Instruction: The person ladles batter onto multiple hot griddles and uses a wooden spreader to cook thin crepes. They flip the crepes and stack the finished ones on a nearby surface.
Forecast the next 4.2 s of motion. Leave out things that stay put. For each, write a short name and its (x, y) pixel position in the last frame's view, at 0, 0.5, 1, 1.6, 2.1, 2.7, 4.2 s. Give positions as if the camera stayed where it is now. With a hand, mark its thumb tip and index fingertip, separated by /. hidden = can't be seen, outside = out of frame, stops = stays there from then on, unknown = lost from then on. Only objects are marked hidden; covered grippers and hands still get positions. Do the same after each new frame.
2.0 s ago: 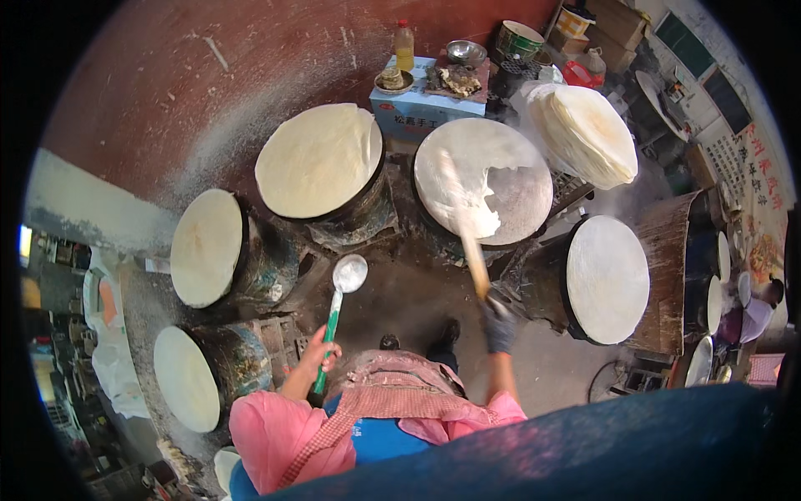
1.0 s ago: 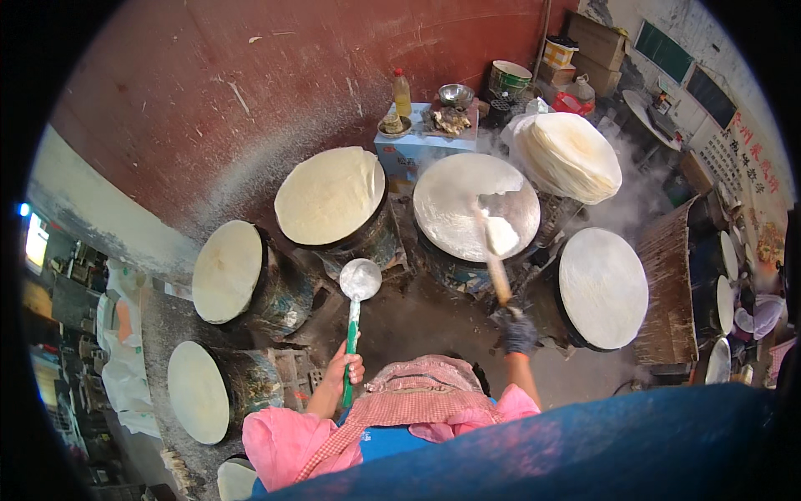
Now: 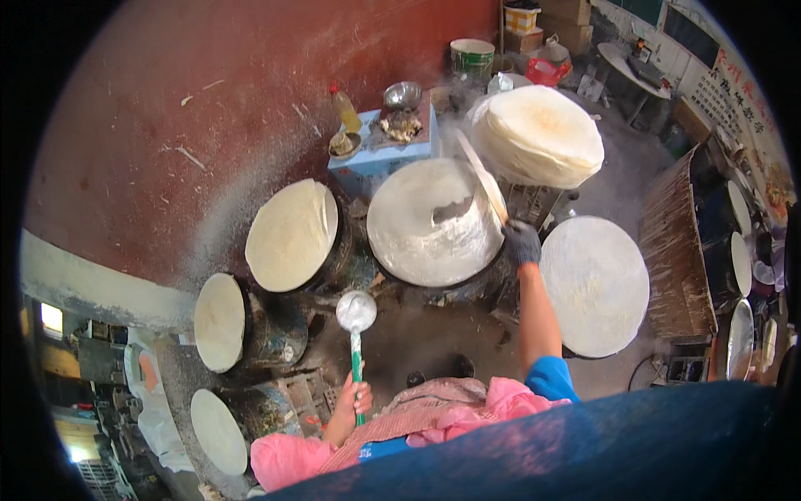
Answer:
metal ladle with green handle: (355, 343) (334, 345) (333, 321) (405, 261) (359, 326) (356, 384) (386, 479)
long wooden spreader: (484, 182) (448, 245) (470, 249) (454, 275) (430, 266) (352, 247) (150, 401)
thin round crepe: outside outside outside outside outside outside (221, 465)
left hand: (363, 385)/(363, 364) (338, 379)/(338, 361) (337, 353)/(339, 337) (417, 280)/(410, 278) (359, 346)/(371, 337) (370, 388)/(380, 410) (404, 483)/(414, 494)
right hand: (501, 230)/(506, 225) (478, 300)/(477, 295) (498, 287)/(498, 274) (482, 335)/(486, 321) (474, 344)/(482, 341) (429, 282)/(430, 279) (211, 416)/(214, 412)

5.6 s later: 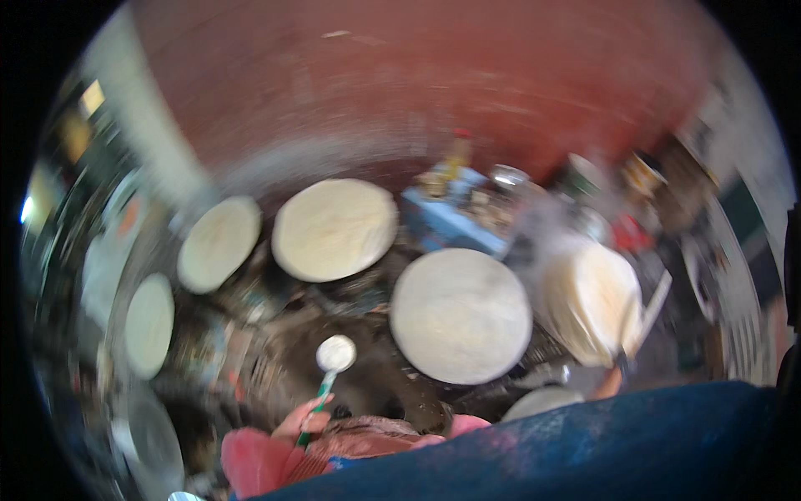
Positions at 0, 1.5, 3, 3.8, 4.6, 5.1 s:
metal ladle with green handle: (325, 386) outside outside (141, 443) outside (190, 500)
long wooden spreader: (651, 313) outside (175, 493) (149, 413) (152, 413) (152, 433)
left hand: (317, 401)/(331, 398) outside outside (151, 450)/(138, 446) outside outside
right hand: (621, 339)/(620, 342) outside/(222, 492) (201, 479)/(203, 472) (183, 408)/(180, 401) (173, 420)/(175, 418) (172, 419)/(175, 419)

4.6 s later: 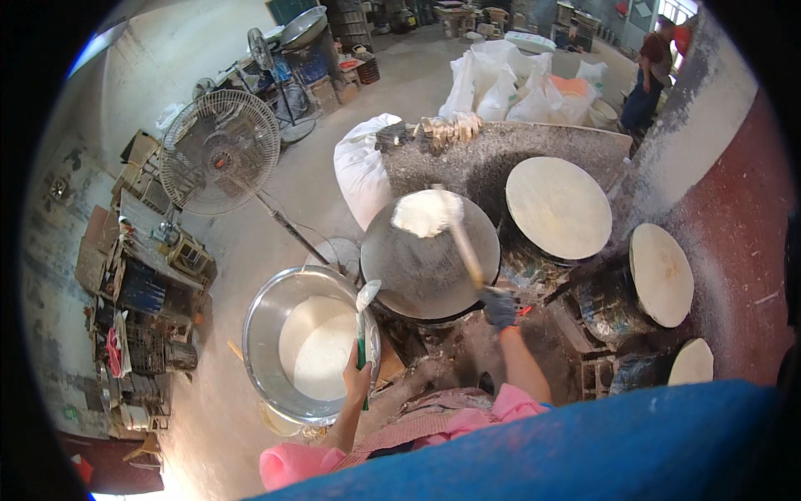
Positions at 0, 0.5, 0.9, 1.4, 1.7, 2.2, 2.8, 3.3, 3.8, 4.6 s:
metal ladle with green handle: (362, 332) (372, 333) (377, 344) (373, 365) (367, 378) (370, 391) (372, 406) (368, 416) (345, 417) (354, 413)
long wooden spreader: (464, 248) (429, 246) (454, 237) (439, 230) (445, 223) (421, 214) (387, 260) (398, 281) (455, 317) (473, 295)
left hand: (369, 362)/(355, 339) (379, 374)/(364, 353) (391, 384)/(374, 364) (394, 401)/(372, 386) (394, 412)/(374, 400) (397, 424)/(380, 411) (401, 434)/(382, 424) (399, 447)/(379, 434) (360, 448)/(347, 428) (370, 445)/(361, 427)
right hand: (476, 288)/(477, 287) (472, 281)/(470, 281) (484, 262)/(479, 260) (477, 247)/(473, 246) (474, 234)/(470, 235) (457, 217)/(459, 224) (447, 239)/(451, 237) (471, 247)/(469, 247) (496, 362)/(498, 357) (484, 346)/(486, 344)

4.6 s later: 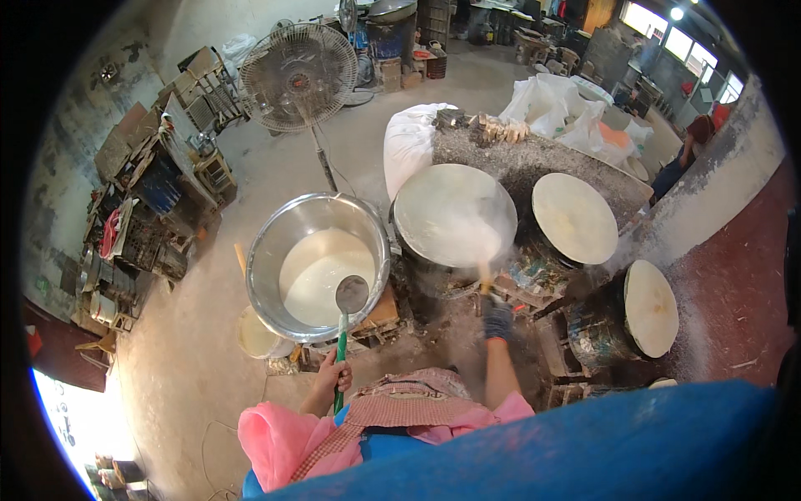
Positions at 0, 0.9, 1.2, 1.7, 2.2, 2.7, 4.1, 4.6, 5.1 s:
metal ladle with green handle: (343, 328) (380, 309) (386, 305) (362, 302) (373, 287) (422, 239) (547, 350) (597, 342) (603, 286)
long wooden spreader: (483, 261) (478, 289) (487, 182) (480, 240) (471, 223) (493, 250) (538, 311) (582, 336) (589, 282)
left hand: (347, 365)/(344, 346) (383, 343)/(379, 333) (389, 345)/(382, 329) (363, 335)/(359, 320) (373, 312)/(371, 308) (434, 263)/(426, 256) (528, 353)/(515, 366) (586, 351)/(590, 352) (594, 298)/(595, 299)
right hand: (480, 310)/(482, 311) (499, 313)/(499, 310) (509, 226)/(508, 225) (491, 285)/(490, 281) (509, 267)/(509, 258) (508, 305)/(515, 303) (539, 372)/(545, 362) (605, 394)/(610, 391) (661, 352)/(664, 357)

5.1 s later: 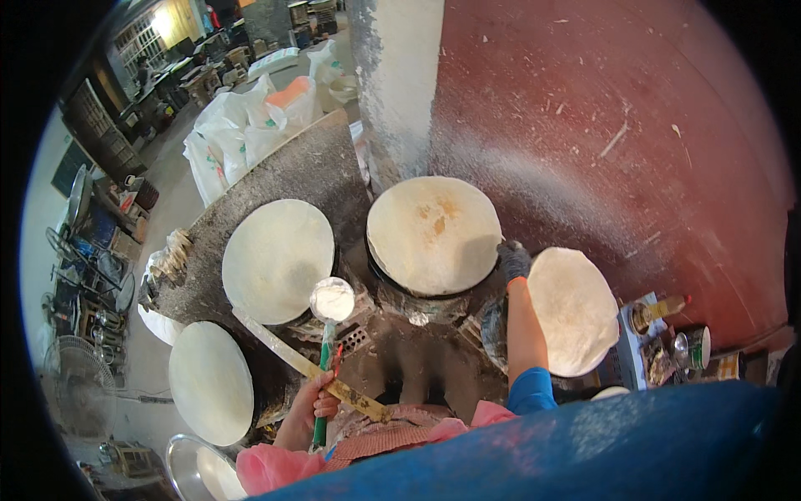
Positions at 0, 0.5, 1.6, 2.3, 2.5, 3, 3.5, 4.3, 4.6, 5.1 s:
metal ladle with green handle: (327, 343) (330, 338) (507, 420) (504, 429) (506, 438) (446, 464) outside outside outside outside
long wooden spreader: (307, 366) (313, 361) (479, 426) (478, 442) (480, 451) (428, 480) (236, 478) (254, 490) (195, 497) (171, 494)
thin round crepe: (434, 234) (433, 238) (712, 491) (669, 483) (670, 483) hidden hidden hidden hidden hidden
left hand: (326, 372)/(334, 363) (333, 364)/(340, 354) (483, 432)/(497, 430) (482, 445)/(497, 442) (486, 456)/(500, 449) (450, 480)/(453, 472) outside outside outside outside
right hand: (497, 247)/(508, 242) (482, 206)/(485, 204) (729, 472)/(729, 472) (648, 478)/(653, 479) (644, 482)/(652, 482) (511, 480)/(500, 469) (308, 488)/(306, 476) (270, 484)/(273, 472) (234, 498)/(230, 487) (217, 493)/(214, 488)

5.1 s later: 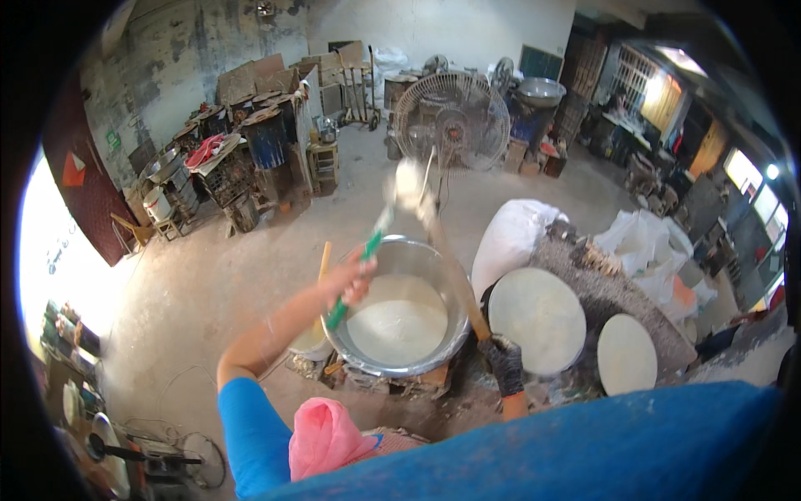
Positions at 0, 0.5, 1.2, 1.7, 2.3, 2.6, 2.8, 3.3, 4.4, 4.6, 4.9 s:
metal ladle with green handle: (376, 238) (421, 306) (624, 463) (659, 452) (645, 425) (625, 424) (627, 424) (622, 426) (589, 424) (587, 424) (581, 424)
long wooden spreader: (453, 269) (462, 367) outside (643, 494) (655, 471) (657, 456) (655, 471) (653, 450) (651, 448) (660, 450) (628, 452)
left hand: (376, 262)/(377, 252) (418, 314)/(420, 312) (620, 461)/(620, 466) (647, 453)/(659, 447) (627, 429)/(643, 420) (603, 428)/(616, 419) (605, 427)/(621, 418) (602, 437)/(613, 423) (576, 442)/(576, 428) (573, 444)/(574, 429) (567, 444)/(569, 430)
right hand: (487, 344)/(488, 339) (480, 418)/(486, 416) outside outside (628, 496)/(626, 497) (630, 488)/(629, 489) (630, 489)/(626, 489) (630, 490)/(629, 488) (642, 490)/(639, 490) (645, 484)/(642, 483) (626, 496)/(625, 492)

